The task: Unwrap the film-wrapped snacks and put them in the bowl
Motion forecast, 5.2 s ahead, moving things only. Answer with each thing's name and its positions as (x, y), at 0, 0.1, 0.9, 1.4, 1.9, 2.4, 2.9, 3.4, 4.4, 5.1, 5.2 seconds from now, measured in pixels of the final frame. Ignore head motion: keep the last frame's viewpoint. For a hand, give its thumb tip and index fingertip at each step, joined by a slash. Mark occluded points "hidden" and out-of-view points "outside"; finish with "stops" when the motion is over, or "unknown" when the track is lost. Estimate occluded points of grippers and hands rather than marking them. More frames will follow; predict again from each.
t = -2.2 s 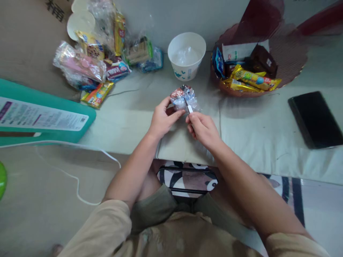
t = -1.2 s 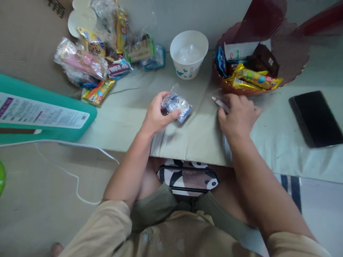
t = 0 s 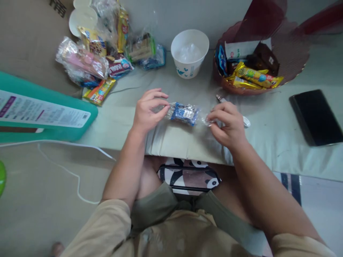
small blue snack packet: (184, 113) (191, 110) (197, 96) (197, 96) (197, 96) (187, 107) (214, 99) (226, 42) stops
brown snack packet: hidden (187, 118) (190, 123) (198, 120) (204, 99) (195, 108) (224, 109) (251, 43) stops
clear plastic film: (188, 114) (193, 109) (184, 136) (186, 135) (181, 128) (178, 126) (171, 112) (166, 120) (176, 100) (177, 108) (178, 109)
left hand: (170, 107)/(169, 108) (167, 106)/(164, 108) (182, 113)/(181, 110) (173, 108)/(173, 109) (157, 95)/(155, 107) (154, 93)/(156, 112) (138, 91)/(145, 110) (133, 91)/(141, 111) (137, 86)/(146, 94) (135, 96)/(136, 100) (144, 116)/(147, 105)
right hand: (209, 121)/(204, 122) (222, 114)/(218, 117) (188, 131)/(186, 115) (199, 127)/(196, 110) (204, 107)/(208, 93) (187, 118)/(191, 99) (206, 109)/(218, 87) (227, 53)/(248, 4) (179, 139)/(177, 129) (212, 121)/(212, 124) (220, 119)/(219, 123)

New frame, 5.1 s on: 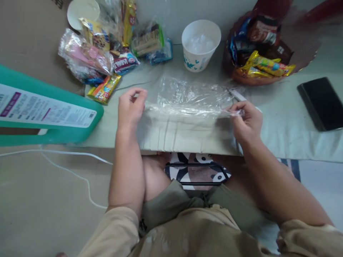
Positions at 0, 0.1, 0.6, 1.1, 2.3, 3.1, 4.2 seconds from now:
clear plastic film: (192, 100) (195, 100) (205, 108) (209, 118) (204, 130) (202, 105) (203, 100)
left hand: (147, 89)/(148, 94) (163, 108)/(162, 98) (179, 104)/(173, 107) (187, 112)/(184, 111) (190, 123)/(182, 107) (192, 101)/(190, 98) (196, 103)/(192, 99)
right hand: (228, 111)/(228, 114) (237, 108)/(236, 113) (242, 102)/(246, 99) (240, 115)/(251, 93) (207, 131)/(200, 111) (212, 102)/(216, 102) (210, 107)/(211, 108)

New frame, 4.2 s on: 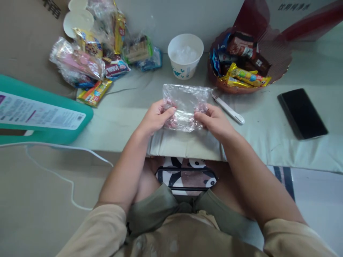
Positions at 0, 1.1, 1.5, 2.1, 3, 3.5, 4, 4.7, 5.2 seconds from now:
white utility knife: (229, 110) (229, 110) (229, 110) (229, 110) (229, 110) (229, 110) (224, 105) (223, 109) (228, 109)
clear plastic film: (185, 108) (198, 105) (163, 54) (173, 55) (185, 55) stops
bunch of yellow snack bars: (94, 93) (94, 93) (94, 93) (94, 93) (102, 88) (170, 94) (182, 100) (173, 103) (187, 122)
clear plastic film: (94, 93) (94, 93) (94, 93) hidden hidden (169, 95) (181, 101) (175, 102) (186, 118)
left hand: (179, 110)/(177, 106) (198, 105)/(194, 99) (164, 64)/(163, 59) (192, 61)/(195, 62) (111, 99)/(105, 93) (161, 91)/(164, 94) (181, 97)/(182, 93) (176, 100)/(168, 96) (187, 120)/(189, 105)
right hand: (191, 115)/(194, 115) (201, 104)/(196, 101) (211, 97)/(207, 101) (202, 94)/(201, 97) (190, 113)/(190, 114) (206, 108)/(205, 109) (222, 111)/(218, 112) (225, 113)/(222, 110) (196, 122)/(190, 117)

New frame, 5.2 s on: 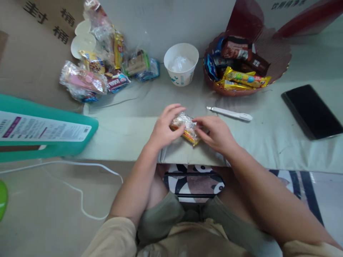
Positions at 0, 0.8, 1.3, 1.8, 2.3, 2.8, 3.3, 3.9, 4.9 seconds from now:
bunch of yellow snack bars: (186, 128) (185, 125) (180, 125) (180, 125) (179, 136) (180, 139) (202, 114) (266, 49) (266, 49)
clear plastic film: (185, 125) (199, 124) (186, 122) (174, 120) (170, 127) (159, 120) (169, 121) (171, 117) (166, 122)
left hand: (186, 126)/(187, 112) (177, 124)/(174, 116) (140, 106)/(139, 107) (152, 105)/(151, 108) (148, 103)/(149, 110) (161, 115)/(163, 118) (145, 106)/(144, 109) (150, 101)/(150, 105) (134, 108)/(136, 117)
right hand: (196, 128)/(189, 123) (214, 127)/(212, 112) (239, 103)/(232, 95) (198, 126)/(195, 128) (192, 149)/(189, 150) (187, 142)/(177, 126) (197, 129)/(202, 117) (204, 126)/(206, 104) (217, 123)/(216, 112)

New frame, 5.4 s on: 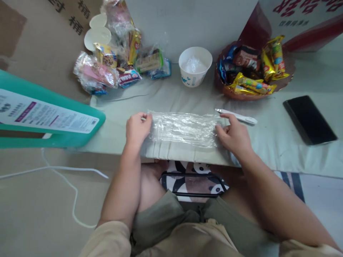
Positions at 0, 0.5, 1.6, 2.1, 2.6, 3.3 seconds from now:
clear plastic film: (184, 129) (192, 146) (197, 121) (194, 123) (193, 121) (195, 127)
left hand: (151, 114)/(150, 121) (177, 131)/(179, 119) (180, 122)/(188, 126) (180, 121)/(187, 121) (188, 117)/(185, 107) (186, 124)/(182, 114)
right hand: (216, 127)/(217, 118) (201, 145)/(204, 119) (211, 117)/(206, 112) (209, 123)/(202, 124) (201, 120)/(205, 123) (203, 126)/(207, 120)

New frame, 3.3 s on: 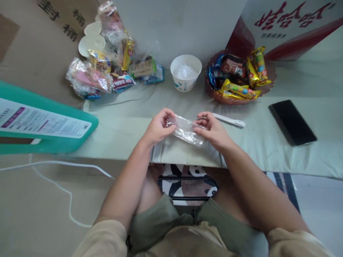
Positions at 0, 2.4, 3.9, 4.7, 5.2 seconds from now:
film-wrapped green-edged snack: (142, 68) (142, 68) (176, 116) (191, 128) (192, 128)
left hand: (178, 128)/(174, 118) (162, 110)/(166, 110) (171, 107)/(163, 98) (192, 123)/(191, 119) (195, 129)/(196, 119)

